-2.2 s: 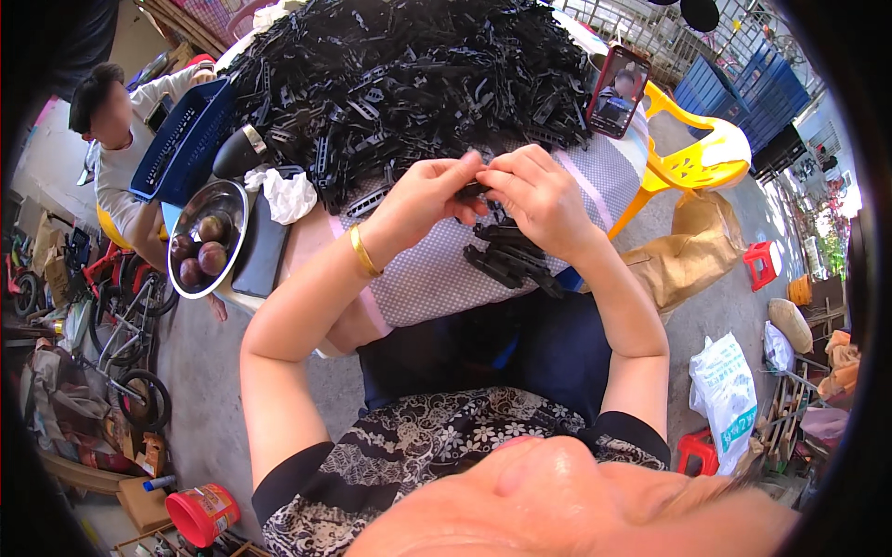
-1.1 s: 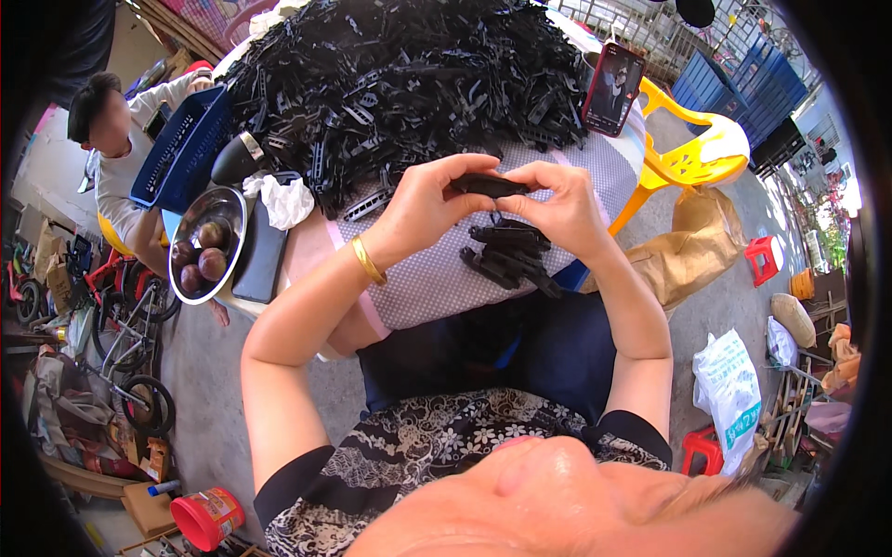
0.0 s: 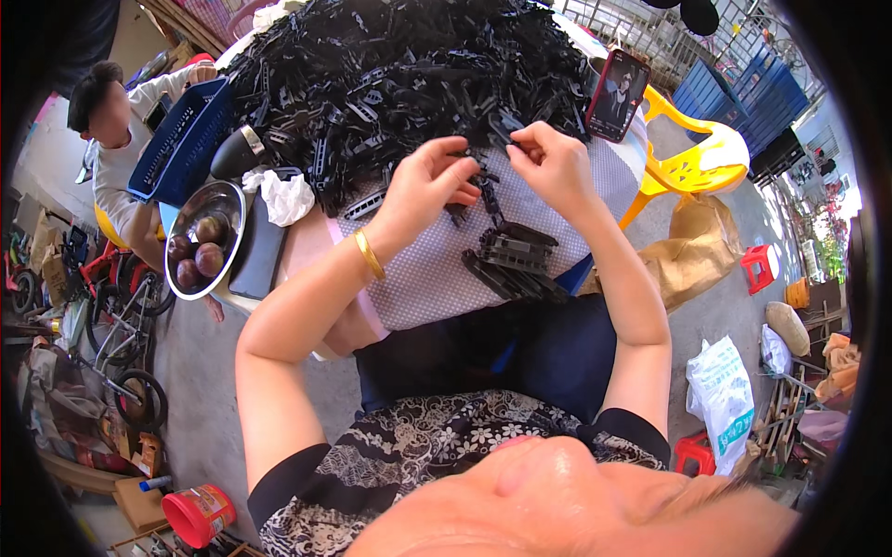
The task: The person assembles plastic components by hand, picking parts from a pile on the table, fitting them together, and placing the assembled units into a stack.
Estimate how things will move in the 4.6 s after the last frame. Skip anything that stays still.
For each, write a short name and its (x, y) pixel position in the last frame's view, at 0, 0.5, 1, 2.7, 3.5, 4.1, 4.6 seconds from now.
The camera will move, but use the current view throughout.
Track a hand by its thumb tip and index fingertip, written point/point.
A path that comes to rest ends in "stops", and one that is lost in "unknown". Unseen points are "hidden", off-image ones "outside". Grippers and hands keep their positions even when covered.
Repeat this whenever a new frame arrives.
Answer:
black plastic clip: hidden (436, 143) (459, 147) (481, 176) (482, 177) (479, 186) (500, 226)
small black plastic lever: (507, 134) (497, 152) (497, 152) hidden hidden hidden hidden
left hand: (469, 161)/(464, 142) (448, 138)/(428, 128) (436, 134)/(441, 128) (484, 191)/(491, 162) (481, 190)/(485, 165) (476, 196)/(479, 177) (494, 233)/(506, 217)
right hand: (513, 152)/(518, 138) (506, 163)/(504, 147) (514, 158)/(508, 148) (501, 195)/(509, 170) (503, 190)/(506, 167) (498, 196)/(494, 172) (517, 158)/(514, 141)

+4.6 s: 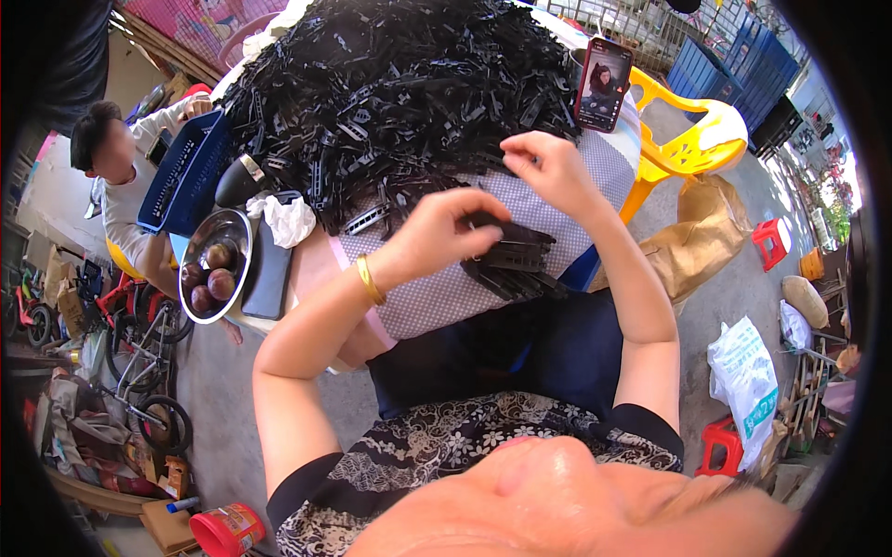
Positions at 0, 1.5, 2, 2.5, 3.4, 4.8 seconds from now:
black plastic clip: (496, 228) (522, 234) (522, 234) hidden hidden hidden
black plastic clip: hidden (435, 163) (461, 174) (467, 171) (474, 180) hidden
left hand: (490, 236)/(500, 219) (452, 167)/(449, 156) (445, 162)/(462, 155) (471, 185)/(468, 153) (473, 196)/(474, 166) (433, 157)/(450, 151)
right hand: (507, 159)/(503, 143) (500, 166)/(498, 154) (489, 180)/(478, 168) (485, 187)/(491, 147) (495, 191)/(494, 166) (507, 171)/(501, 147)

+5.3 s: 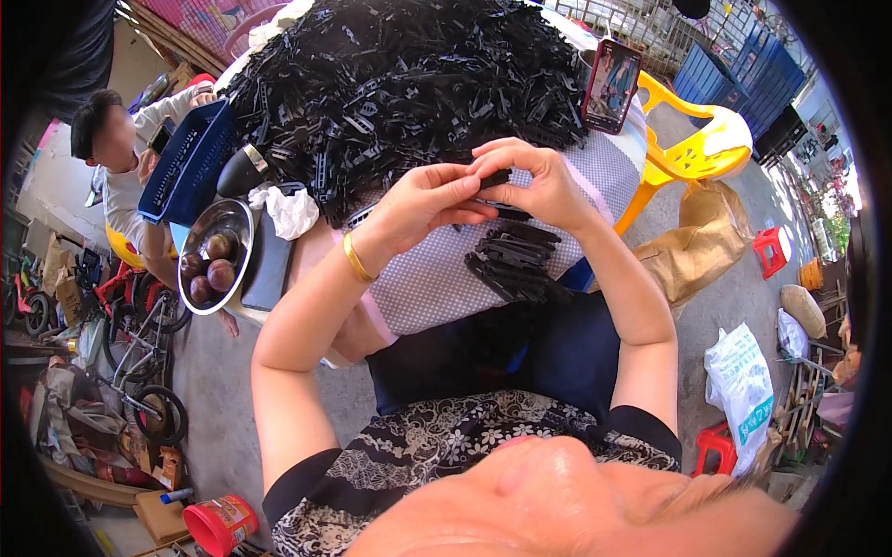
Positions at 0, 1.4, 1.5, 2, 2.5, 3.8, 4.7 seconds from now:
black plastic clip: (485, 181) (506, 250) (508, 257) hidden hidden hidden hidden
black plastic clip: hidden hidden hidden hidden (464, 153) (483, 177) (516, 252)
left hand: (469, 168)/(487, 176) (506, 270)/(523, 235) (514, 282)/(532, 243) (479, 184)/(480, 166) (462, 169)/(463, 147) (470, 191)/(474, 159) (509, 274)/(522, 242)
right hand: (486, 191)/(482, 170) (529, 142)/(532, 127) (526, 147)/(529, 131) (529, 125)/(530, 105) (509, 171)/(494, 152) (492, 198)/(490, 162) (541, 147)/(545, 128)

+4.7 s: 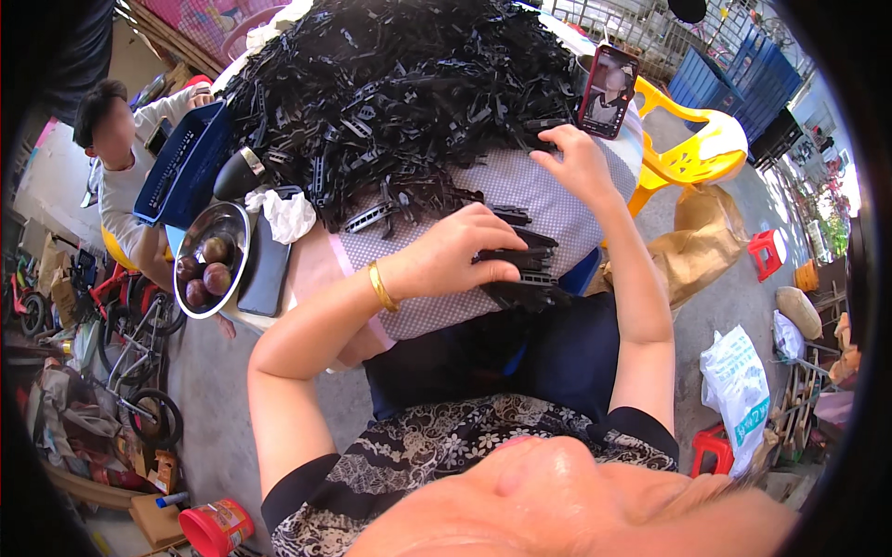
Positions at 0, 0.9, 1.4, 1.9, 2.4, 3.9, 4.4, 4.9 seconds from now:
black plastic clip: hidden (495, 172) (486, 149) (477, 159) (485, 175) hidden hidden hidden
black plastic clip: hidden hidden hidden hidden hidden (436, 120) (481, 164) (484, 164)
left hand: (506, 278)/(519, 246) (493, 183)/(495, 162) (472, 149)/(468, 127) (472, 171)/(475, 158) (473, 189)/(479, 165) (435, 128)/(433, 119) (471, 169)/(472, 145) (480, 171)/(476, 138)
right hand: (538, 151)/(542, 132) (502, 182)/(501, 168) (509, 161)/(502, 145) (501, 172)/(502, 160) (497, 195)/(499, 160) (521, 153)/(513, 139) (507, 171)/(502, 151) (501, 174)/(498, 142)

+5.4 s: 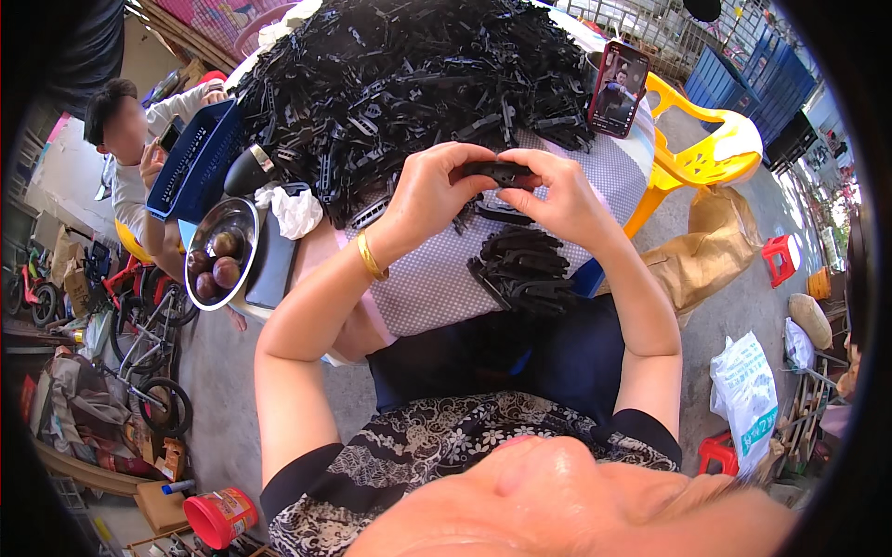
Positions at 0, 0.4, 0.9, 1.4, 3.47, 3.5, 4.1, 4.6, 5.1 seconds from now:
black plastic clip: hidden hidden hidden hidden hidden hidden (472, 147) (483, 146) (488, 163)
left hand: (483, 184)/(487, 157) (484, 183)/(490, 155) (488, 181)/(492, 158) (512, 186)/(510, 174) (495, 203)/(497, 178) (498, 207)/(500, 181) (456, 150)/(477, 133) (461, 142)/(458, 137) (480, 165)/(483, 152)
right hand: (503, 194)/(505, 156) (506, 189)/(506, 163) (505, 188)/(507, 161) (515, 177)/(494, 166) (529, 185)/(497, 154) (538, 180)/(495, 153) (501, 161)/(488, 155) (511, 152)/(506, 134) (503, 167)/(494, 135)

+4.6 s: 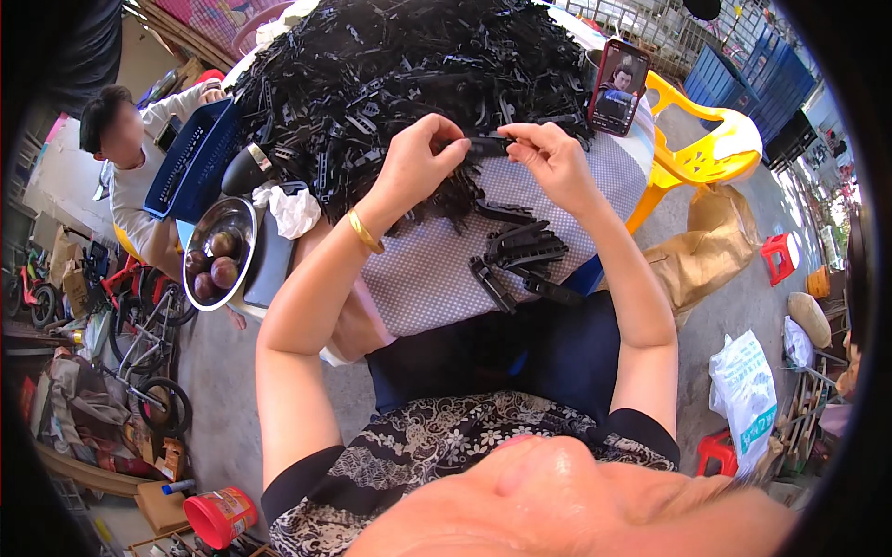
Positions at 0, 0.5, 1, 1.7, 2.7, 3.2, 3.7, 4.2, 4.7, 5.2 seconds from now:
black plastic clip: (481, 145) (485, 162) (480, 183) (476, 163) (491, 168) (526, 248) (508, 265) stops
black plastic clip: hidden hidden hidden hidden hidden hidden hidden hidden (440, 130) (466, 158)
left hand: (458, 141)/(456, 136) (479, 164)/(481, 151) (481, 176)/(489, 164) (487, 176)/(485, 149) (491, 182)/(493, 153) (519, 261)/(534, 228) (368, 159)/(360, 146) (404, 159)/(405, 140) (435, 138)/(441, 115) (474, 171)/(483, 139)
right hand: (510, 150)/(504, 132) (502, 166)/(493, 133) (497, 176)/(467, 163) (503, 163)/(498, 156) (503, 184)/(511, 161) (480, 191)/(477, 175) (471, 195)/(475, 181) (503, 176)/(498, 156) (508, 146)/(501, 133) (502, 156)/(501, 147)

